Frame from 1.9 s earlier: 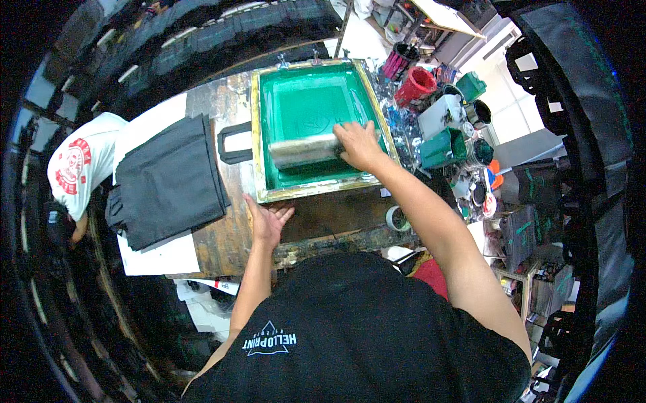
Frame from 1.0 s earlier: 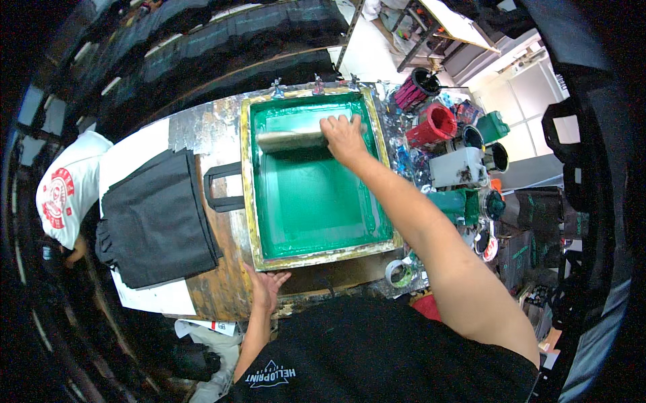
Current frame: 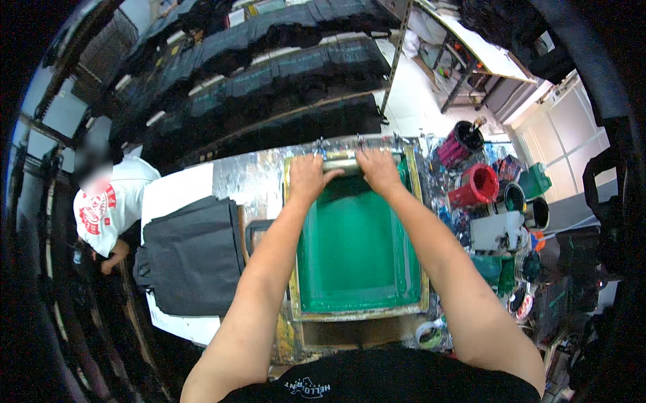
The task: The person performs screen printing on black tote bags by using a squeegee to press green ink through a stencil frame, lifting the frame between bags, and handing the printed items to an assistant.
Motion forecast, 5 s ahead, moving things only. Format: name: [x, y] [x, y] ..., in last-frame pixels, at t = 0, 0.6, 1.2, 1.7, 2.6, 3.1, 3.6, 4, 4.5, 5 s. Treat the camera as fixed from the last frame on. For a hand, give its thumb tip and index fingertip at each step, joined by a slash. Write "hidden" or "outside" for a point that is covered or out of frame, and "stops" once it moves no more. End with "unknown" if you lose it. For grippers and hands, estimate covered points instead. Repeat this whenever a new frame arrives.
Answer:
wooden squeegee: [341, 165] [355, 265] [365, 294] [363, 298] [365, 167] [349, 158] [365, 180] [368, 181] [365, 165] [354, 182]
screen printing frame with green stencil: [355, 234] [355, 234] [355, 234] [362, 234] [375, 186] [364, 184] [377, 188] [379, 196] [369, 187] [357, 210]
black tote bag: [255, 234] [255, 234] [255, 234] [255, 234] [348, 259] [245, 301] [95, 376] [95, 376] [95, 376] hidden
black tote bag: [192, 258] [192, 258] [192, 258] [192, 258] [192, 258] [192, 258] [192, 258] [201, 267] [272, 254] [354, 226]
left hand: [341, 173]/[318, 164] [350, 274]/[328, 267] [329, 313]/[301, 290] [311, 309]/[293, 294] [310, 286]/[290, 279] [199, 268]/[201, 266] [228, 295]/[204, 286] [229, 294]/[221, 284] [330, 309]/[310, 280] [392, 301]/[385, 263]
right hand: [366, 165]/[360, 155] [378, 264]/[375, 258] [377, 299]/[373, 286] [377, 303]/[371, 290] [373, 168]/[413, 140] [371, 160]/[405, 131] [382, 187]/[415, 155] [379, 191]/[404, 149] [373, 169]/[405, 130] [351, 183]/[395, 143]

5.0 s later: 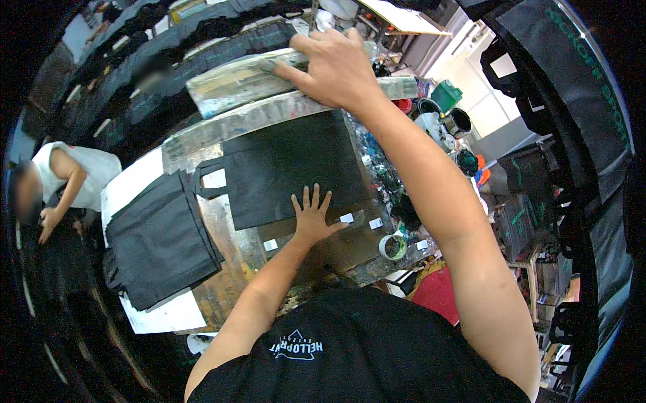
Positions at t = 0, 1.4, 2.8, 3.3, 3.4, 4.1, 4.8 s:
wooden squeegee: [278, 76] [309, 184] [276, 120] [275, 117] [275, 116] [293, 154] [311, 216]
screen printing frame with green stencil: [286, 112] [291, 156] [299, 176] [297, 166] stops
black tote bag: [293, 168] [214, 194] stops
left hand: [346, 225]/[328, 191] [232, 242]/[261, 229] [254, 255]/[275, 253] [257, 151]/[242, 150] [266, 126]/[243, 118] [286, 163]/[263, 163] [306, 227]/[282, 224]
right hand: [275, 69]/[301, 50] [334, 194]/[325, 166] [291, 118]/[279, 102] [289, 113]/[281, 108] [290, 110]/[281, 106] [316, 148]/[310, 145] [337, 215]/[331, 205]

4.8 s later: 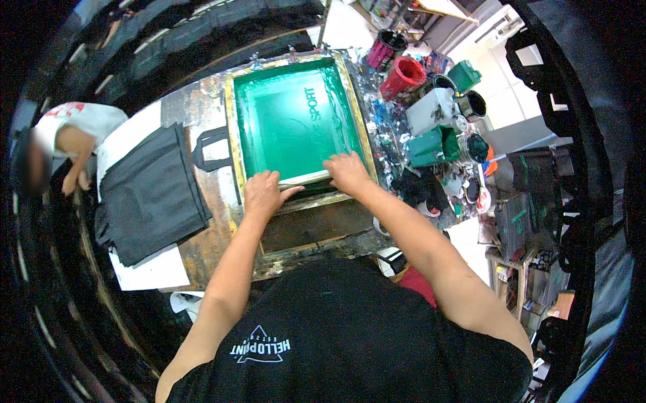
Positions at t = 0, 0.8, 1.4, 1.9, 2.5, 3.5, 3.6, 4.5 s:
wooden squeegee: [306, 179] [304, 183] [279, 36] [271, 3] [285, 18] [276, 15] [272, 20] hidden
screen printing frame with green stencil: [298, 125] [297, 127] [296, 72] [291, 41] [314, 44] [300, 45] [293, 49] [286, 46]
black tote bag: [211, 149] [211, 149] [296, 138] [236, 132] [50, 239] [50, 239] [50, 239] hidden
black tote bag: [153, 195] [153, 195] [153, 195] [153, 195] [153, 195] [173, 186] [203, 182] [299, 137]
left hand: [299, 191]/[275, 185] [257, 218]/[237, 199] [249, 187]/[223, 180] [175, 166]/[182, 169] [171, 218]/[151, 227] [217, 198]/[209, 185] [264, 203]/[246, 179] [360, 206]/[350, 166]
right hand: [333, 182]/[328, 171] [332, 184]/[321, 167] [295, 33]/[315, 11] outside [308, 15]/outside [299, 13]/outside [293, 12]/outside outside

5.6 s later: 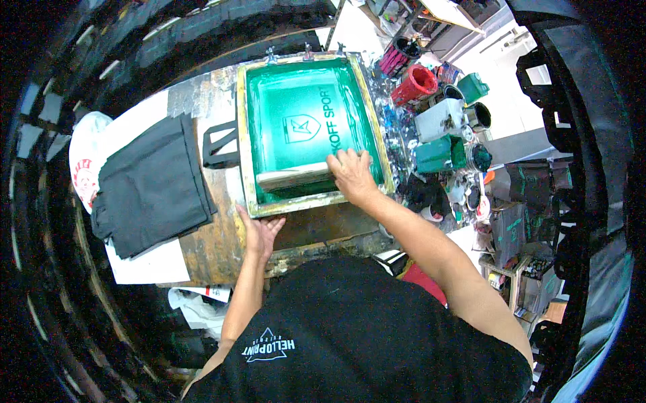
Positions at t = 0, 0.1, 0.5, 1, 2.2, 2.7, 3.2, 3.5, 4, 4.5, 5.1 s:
wooden squeegee: [313, 174] [307, 159] [294, 85] [293, 66] [311, 166] [317, 184] [320, 174] [315, 67] [306, 4] [302, 16] [315, 37]
screen printing frame with green stencil: [311, 131] [308, 130] [308, 133] [308, 128] [308, 128] [308, 128] [315, 123] [312, 98] [304, 43] [311, 48] [324, 62]
black tote bag: [220, 145] [220, 145] [220, 145] [220, 145] [220, 145] [220, 145] [220, 145] [220, 145] [300, 129] [169, 149] [112, 127]
left hand: [235, 206]/[258, 199] [234, 209]/[258, 201] [234, 212]/[259, 211] [243, 186]/[256, 213] [304, 176]/[282, 172] [279, 209]/[253, 186] [257, 207]/[239, 188] [232, 138]/[186, 124] [234, 158]/[229, 158] [135, 212]/[136, 217] [188, 209]/[176, 200]
right hand: [338, 167]/[330, 156] [334, 156]/[325, 145] [314, 90]/[308, 72] [315, 66]/[306, 53] [334, 167]/[327, 158] [336, 189]/[332, 175] [332, 184]/[340, 161] [330, 72]/[355, 50] outside/[357, 5] [328, 14]/outside [341, 43]/[361, 25]

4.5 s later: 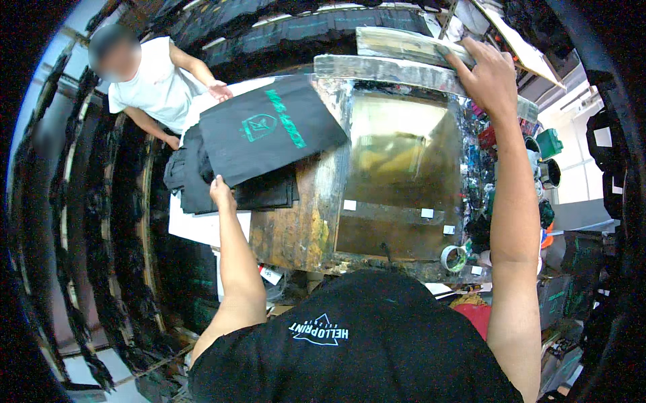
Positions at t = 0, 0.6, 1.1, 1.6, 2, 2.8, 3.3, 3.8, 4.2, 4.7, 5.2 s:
wooden squeegee: [426, 48] [434, 70] [435, 62] [431, 51] [428, 56] [421, 138] [403, 193] [403, 136] [403, 94] [412, 176] [419, 178]
screen printing frame with green stencil: [424, 78] [433, 93] [433, 87] [425, 79] [423, 79] [416, 128] [405, 150] [404, 153] [403, 158] [404, 155] [406, 149]
black tote bag: [271, 129] [221, 90] [221, 90] hidden hidden hidden hidden hidden hidden hidden hidden
black tote bag: [237, 191] [241, 161] [235, 149] [324, 158] [392, 153] [320, 140] stops
left hand: [220, 172]/[218, 177] [272, 187]/[263, 176] [256, 164]/[256, 163] [370, 206]/[362, 179] [431, 225]/[431, 187] [280, 166]/[336, 155] [322, 195]/[345, 199] [322, 200]/[344, 207] [320, 204]/[343, 210] [320, 201]/[343, 206] [321, 198]/[342, 203]
right hand: [448, 53]/[465, 43] [454, 80]/[471, 69] [454, 71]/[470, 59] [445, 48]/[474, 62] [442, 43]/[467, 58] [440, 150]/[452, 122] [426, 204]/[425, 183] [421, 146]/[420, 126] [418, 102]/[415, 82] [431, 187]/[431, 164] [439, 191]/[435, 170]

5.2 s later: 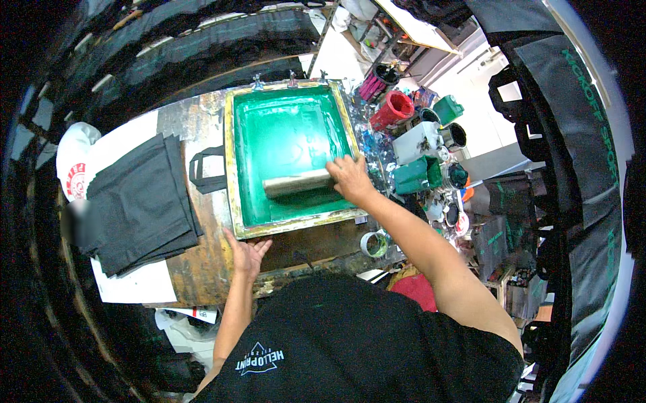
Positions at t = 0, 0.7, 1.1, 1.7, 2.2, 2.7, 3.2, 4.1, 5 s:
wooden squeegee: [314, 180] [287, 109] [284, 96] [284, 95] [288, 133] [301, 210] [303, 218] [310, 94] [304, 53]
screen printing frame with green stencil: [295, 154] [294, 163] [291, 168] [292, 158] [292, 158] [292, 158] [292, 158] [306, 126] [301, 87]
black tote bag: [207, 169] [207, 169] [207, 169] [207, 169] [207, 169] [207, 169] [207, 169] [207, 169] [192, 174]
left hand: [222, 230]/[245, 227] [221, 236]/[243, 236] [222, 232]/[257, 251] [283, 108]/[267, 90] [283, 139]/[263, 134] [297, 215]/[275, 211] [257, 241]/[233, 219] [245, 169]/[203, 151] [116, 204]/[121, 209]
right hand: [338, 187]/[328, 168] [309, 106]/[296, 92] [308, 98]/[298, 81] [310, 99]/[303, 90] [308, 134]/[301, 126] [322, 206]/[317, 198] [321, 224]/[318, 210] [324, 93]/[348, 79] [327, 47]/[346, 31]

